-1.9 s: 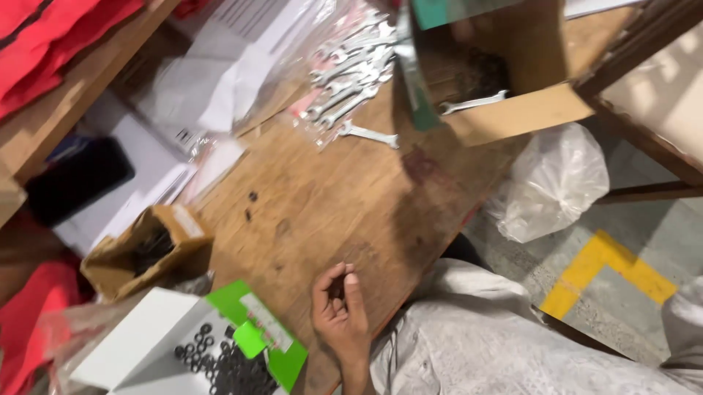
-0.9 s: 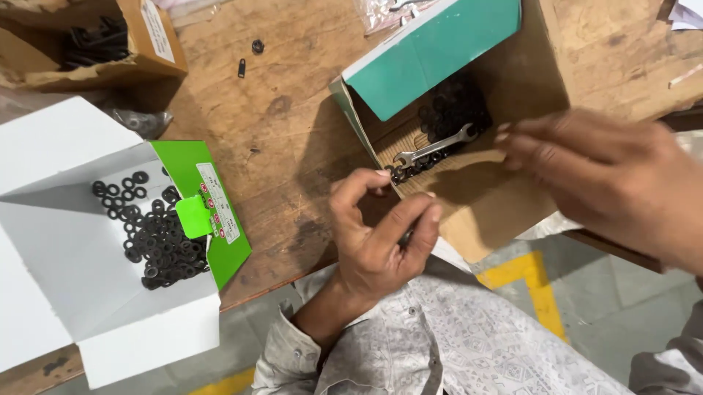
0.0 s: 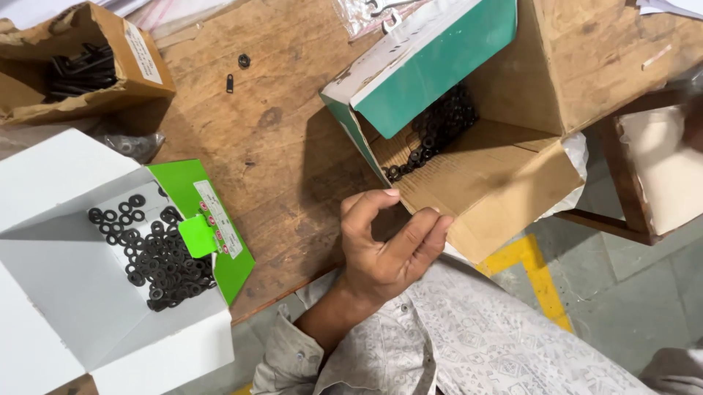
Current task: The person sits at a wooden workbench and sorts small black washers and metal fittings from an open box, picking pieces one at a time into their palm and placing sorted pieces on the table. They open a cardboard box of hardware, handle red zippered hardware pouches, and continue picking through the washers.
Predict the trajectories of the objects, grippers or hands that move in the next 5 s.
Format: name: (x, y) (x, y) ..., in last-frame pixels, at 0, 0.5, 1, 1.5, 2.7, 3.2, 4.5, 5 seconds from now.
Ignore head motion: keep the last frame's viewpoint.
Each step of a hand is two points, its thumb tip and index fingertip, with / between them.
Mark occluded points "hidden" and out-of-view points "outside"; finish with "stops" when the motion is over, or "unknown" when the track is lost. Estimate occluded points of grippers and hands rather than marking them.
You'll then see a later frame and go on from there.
cardboard box with green and white lid: (450, 118) (453, 117) (460, 118) (471, 67) (469, 25) (485, 25) hidden (605, 73)
silver open-ended wrench: (466, 114) (553, 48) (568, 42) (568, 42) (568, 42) (568, 42) (568, 42) hidden
handful of black washers and nuts: (437, 126) (437, 126) (437, 126) (437, 126) hidden hidden (355, 77) (341, 154)
left hand: (448, 221)/(434, 213) (450, 218)/(439, 211) (447, 215)/(445, 205) (372, 176)/(360, 123) (344, 56)/(358, 41) (329, 51)/(361, 26) (308, 88)/(333, 91) (347, 126)/(369, 143)
right hand: (595, 141)/(602, 117) (567, 40)/(574, 26) (553, 133)/(593, 46) (601, 67)/outside (483, 114)/(524, 100) (483, 107)/(540, 100) unknown

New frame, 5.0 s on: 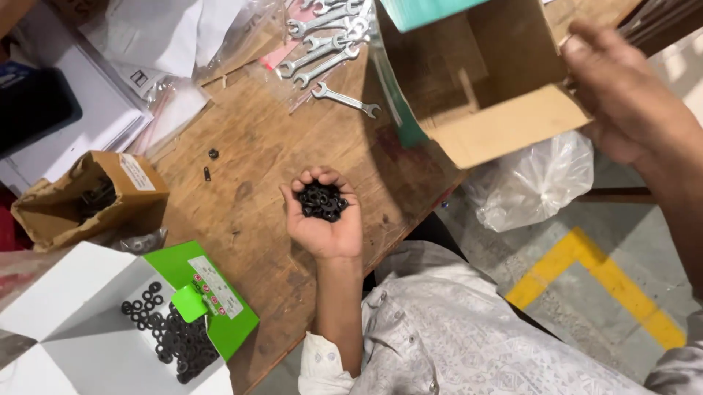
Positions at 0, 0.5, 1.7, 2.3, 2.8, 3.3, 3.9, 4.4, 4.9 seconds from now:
cardboard box with green and white lid: (478, 71) (412, 92) stops
handful of black washers and nuts: (321, 201) (313, 219) (278, 265) stops
small black lock nut: hidden hidden hidden (214, 323) (224, 248) (198, 280) stops
small black lock nut: hidden hidden hidden hidden hidden (289, 273) (253, 210) stops
small black lock nut: hidden hidden hidden hidden hidden hidden hidden (290, 251) (284, 197)
left hand: (281, 184)/(298, 191) (271, 210)/(282, 197) (237, 275)/(231, 232) (244, 275)/(235, 233) (239, 279)/(232, 233) (237, 279)/(233, 237) (233, 286)/(232, 236) stops
right hand: (575, 56)/(574, 28) (384, 215)/(372, 201) (290, 250)/(273, 245) (289, 258)/(272, 252) (281, 176)/(263, 184) (306, 267)/(290, 260) (294, 246)/(280, 244) (297, 253)/(279, 248) (283, 180)/(264, 188)

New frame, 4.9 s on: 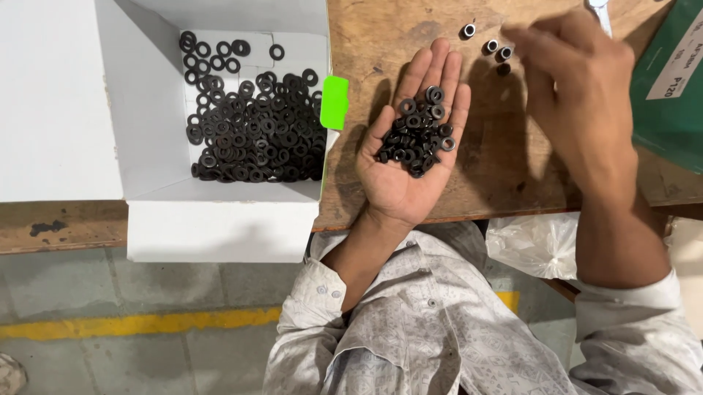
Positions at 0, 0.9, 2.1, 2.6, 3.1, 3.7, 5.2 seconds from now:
handful of black washers and nuts: (415, 134) (419, 136) (424, 134) (427, 135) stops
small black lock nut: hidden hidden hidden (455, 119) (495, 91) (526, 44) (532, 25)
left hand: (386, 108)/(426, 53) (392, 107)/(435, 58) (403, 105)/(447, 57) (404, 104)/(448, 59) (404, 105)/(448, 58) (403, 106)/(444, 58) (408, 100)/(455, 57)
right hand: (533, 50)/(511, 37) (520, 46)/(509, 35) (478, 133)/(460, 121) (481, 126)/(456, 114) (511, 87)/(503, 75) (547, 39)/(535, 31) (464, 132)/(457, 111)

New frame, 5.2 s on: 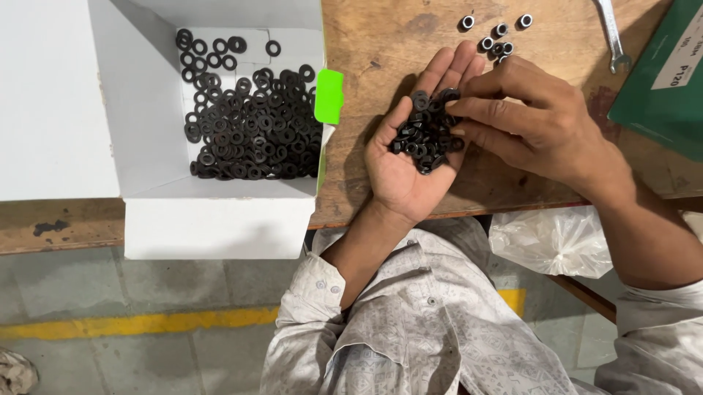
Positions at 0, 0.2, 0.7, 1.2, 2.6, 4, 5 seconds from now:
small black lock nut: hidden (458, 116) (472, 106) (486, 94) (529, 32) stops
right hand: (459, 129)/(452, 108) (460, 132)/(459, 106) (481, 119)/(476, 98) (491, 102)/(491, 89) (449, 178)/(441, 158) (452, 160)/(449, 145) (505, 89)/(492, 84)

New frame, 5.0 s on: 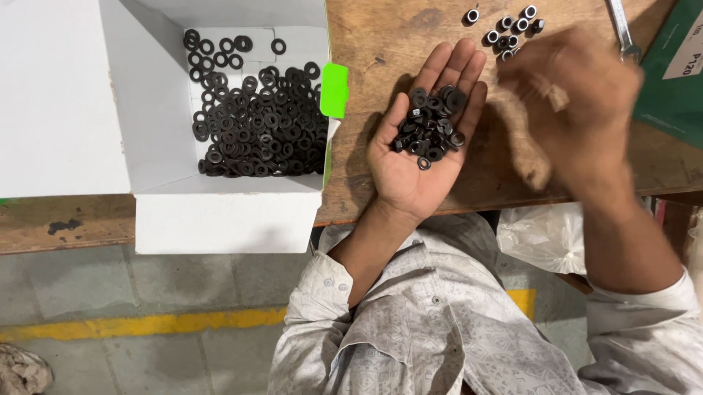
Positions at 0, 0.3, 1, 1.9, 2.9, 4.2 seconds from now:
left hand: (399, 91)/(448, 49) (402, 90)/(451, 49) (405, 88)/(457, 51) (399, 87)/(452, 52) (402, 93)/(444, 74) (408, 92)/(457, 52)
right hand: (512, 83)/(498, 78) (529, 71)/(518, 51) (526, 56)/(534, 35) (484, 93)/(485, 82) (457, 132)/(442, 105) (493, 94)/(474, 79)

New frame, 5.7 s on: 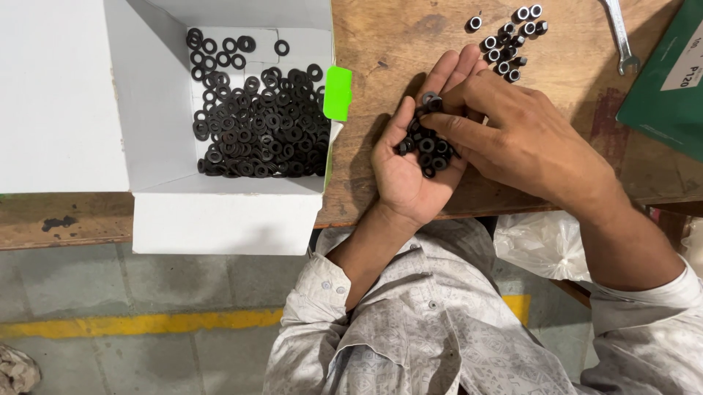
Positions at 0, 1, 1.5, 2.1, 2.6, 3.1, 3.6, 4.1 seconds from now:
right hand: (453, 144)/(431, 118) (477, 107)/(457, 91) (448, 151)/(430, 128) (443, 156)/(427, 130) (456, 156)/(430, 128) (526, 56)/(521, 48) (479, 113)/(472, 93) (507, 103)/(497, 90)

